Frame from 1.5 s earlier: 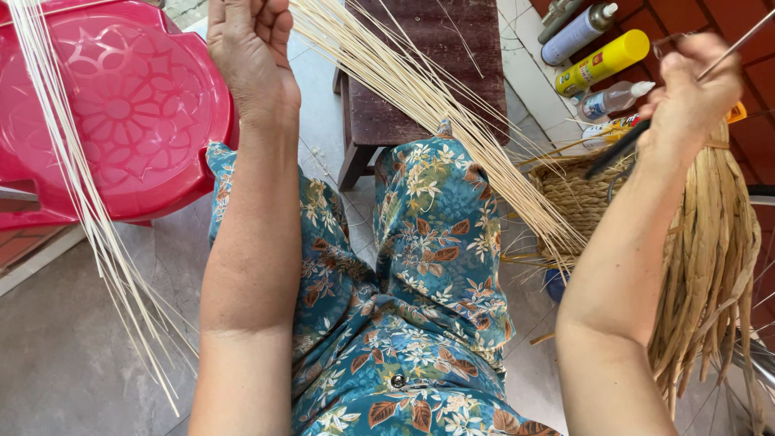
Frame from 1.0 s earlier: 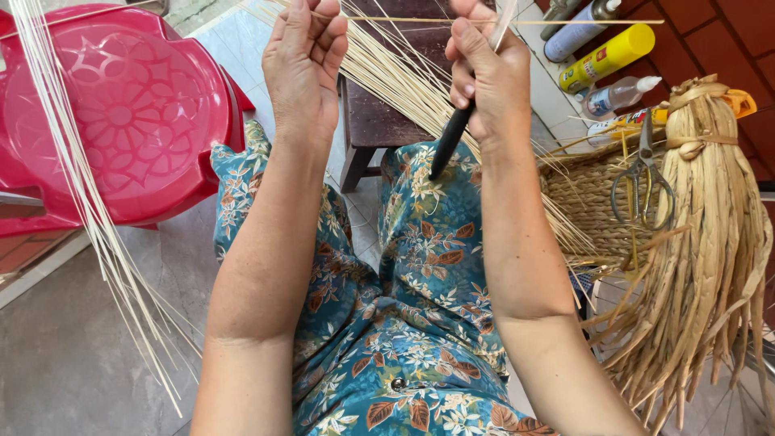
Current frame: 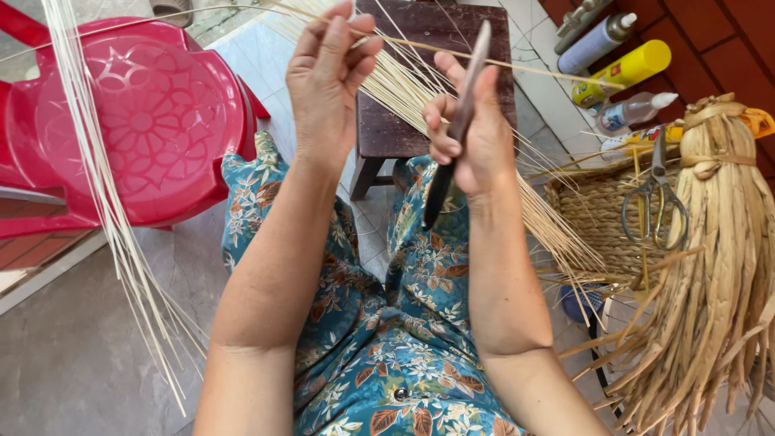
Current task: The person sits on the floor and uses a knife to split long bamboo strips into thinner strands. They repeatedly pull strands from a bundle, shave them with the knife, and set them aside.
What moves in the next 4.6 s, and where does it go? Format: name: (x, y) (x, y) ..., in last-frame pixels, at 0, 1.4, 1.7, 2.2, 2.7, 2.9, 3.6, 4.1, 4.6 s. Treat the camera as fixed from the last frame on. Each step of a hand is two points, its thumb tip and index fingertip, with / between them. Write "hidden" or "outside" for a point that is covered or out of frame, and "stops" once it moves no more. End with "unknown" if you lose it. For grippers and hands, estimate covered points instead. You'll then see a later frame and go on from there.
black-handled knife: (458, 126) (387, 160) (391, 143) (490, 126) (403, 153) (421, 148) (433, 147) (465, 140) (446, 139)
thin bamboo strip: (375, 35) (328, 45) (366, 63) (317, 28) (347, 43) (369, 57) (400, 99) (391, 98) (400, 95)
left hand: (334, 25)/(345, 10) (313, 42)/(322, 20) (359, 66)/(364, 42) (272, 31)/(284, 19) (304, 46)/(315, 27) (324, 51)/(339, 33) (398, 98)/(398, 88) (361, 103)/(357, 100) (405, 104)/(404, 99)
right hand: (492, 74)/(445, 58) (372, 134)/(381, 58) (369, 105)/(383, 25) (513, 70)/(545, 26) (399, 119)/(395, 67) (424, 109)/(426, 52) (427, 112)/(419, 71) (469, 102)/(463, 64) (444, 111)/(463, 55)

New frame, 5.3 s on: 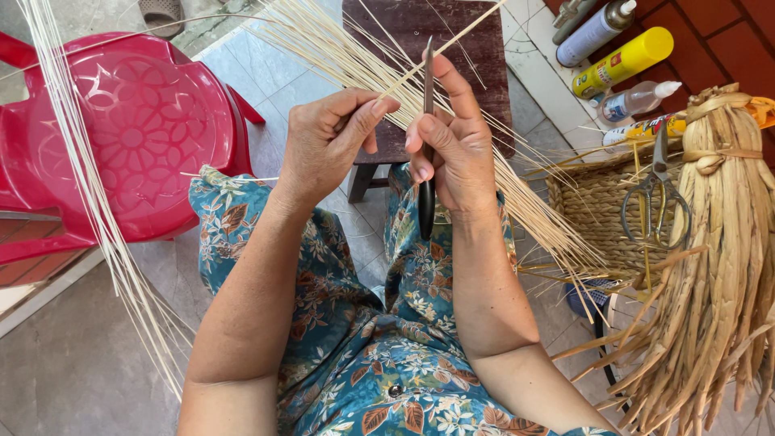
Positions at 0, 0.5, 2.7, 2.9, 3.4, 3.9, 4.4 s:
black-handled knife: (427, 139) (453, 150) (454, 124) (450, 128) (454, 124) (515, 106) (466, 82)
bundle of white shaved strands: (92, 200) (92, 200) (92, 200) (92, 200) (92, 240) (86, 163) (113, 194)
right hand: (421, 118)/(434, 57) (483, 104)/(442, 60) (484, 73)/(469, 53) (475, 74)/(461, 56) (486, 71)/(469, 53) (485, 81)/(485, 76) (447, 88)/(454, 89)

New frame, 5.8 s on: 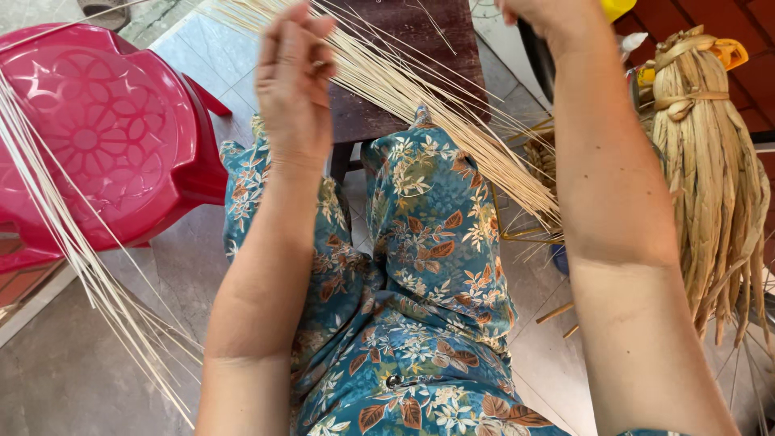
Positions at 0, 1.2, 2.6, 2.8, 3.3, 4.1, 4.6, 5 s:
black-handled knife: (536, 55) (437, 54) stops
metal scissors: (624, 139) (624, 139) (573, 141) (599, 134) (623, 127) (614, 130) stops
thin bamboo strip: (327, 12) (201, 342) (300, 212) (228, 198) (198, 285) (397, 192) (341, 182) (330, 187)
left hand: (294, 32)/(302, 13) (33, 34)/(45, 12) (253, 249)/(270, 236) (208, 227)/(227, 209) (28, 149)/(47, 135) (242, 111)/(253, 102) (324, 173)/(339, 143) (311, 115)/(310, 79)
right hand: (478, 9)/(483, 1) (612, 138)/(633, 110) (551, 171)/(554, 140) (583, 148)/(605, 125) (612, 148)/(643, 122) (541, 251)/(519, 241) (432, 209)/(425, 203) (416, 106)/(412, 114)

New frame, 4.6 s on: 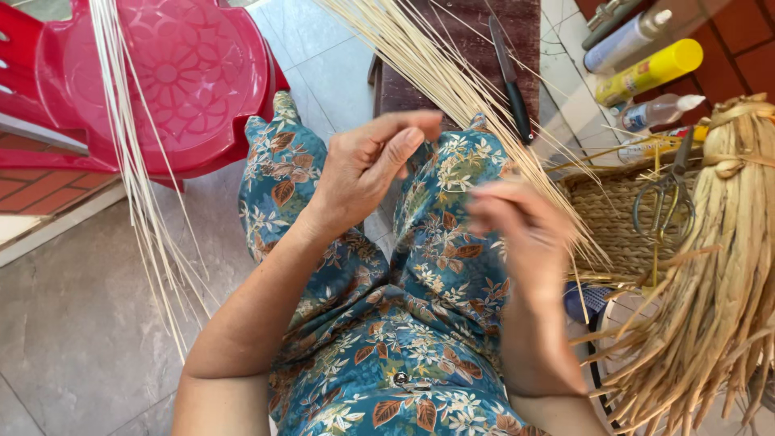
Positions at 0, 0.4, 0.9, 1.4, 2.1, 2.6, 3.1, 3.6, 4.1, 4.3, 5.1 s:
black-handled knife: (510, 79) (510, 79) (515, 71) (511, 107) (450, 130) (449, 131) (447, 132) (445, 132) (441, 132) (440, 131) (431, 123)
thin bamboo strip: (424, 151) (411, 154) (406, 151) (408, 166) (399, 180) (394, 185) (395, 183) (391, 185) (385, 186) (381, 187) (380, 193)
left hand: (415, 137)/(431, 117) (417, 82)/(428, 50) (424, 104)/(424, 58) (429, 120)/(436, 77) (426, 136)/(426, 93) (424, 139)/(423, 95) (422, 138)/(420, 98) (420, 135)/(419, 96) (417, 130)/(415, 92) (415, 128)/(415, 90) (408, 122)/(411, 89)
right hand: (489, 205)/(485, 197) (496, 110)/(488, 116) (517, 94)/(525, 72) (513, 154)/(487, 111) (469, 173)/(451, 103) (469, 176)/(447, 105) (469, 175)/(445, 105) (466, 174)/(446, 104) (464, 170)/(438, 104) (463, 166)/(440, 103) (449, 153)/(435, 99)

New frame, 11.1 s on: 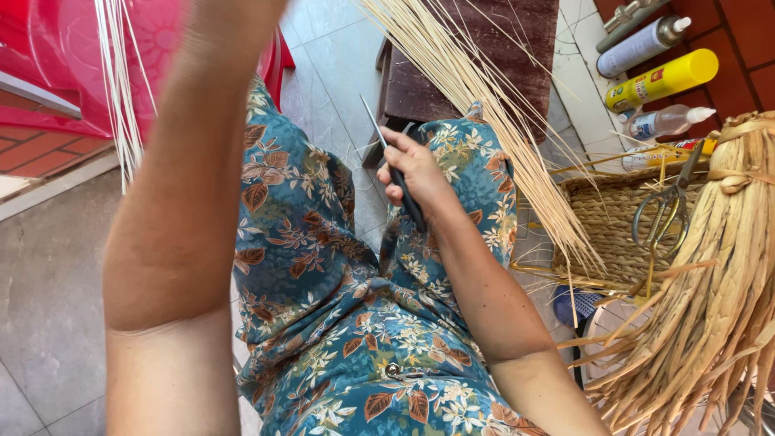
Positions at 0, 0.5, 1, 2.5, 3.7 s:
black-handled knife: (392, 163) (522, 109) (523, 87) (556, 70) (556, 70)
metal scissors: (665, 206) (665, 206) (665, 206) (551, 145) (620, 150)
right hand: (385, 143)/(375, 124) (525, 109)/(519, 81) (514, 91)/(536, 59) (563, 185)/(544, 148) (637, 153)/(618, 130)

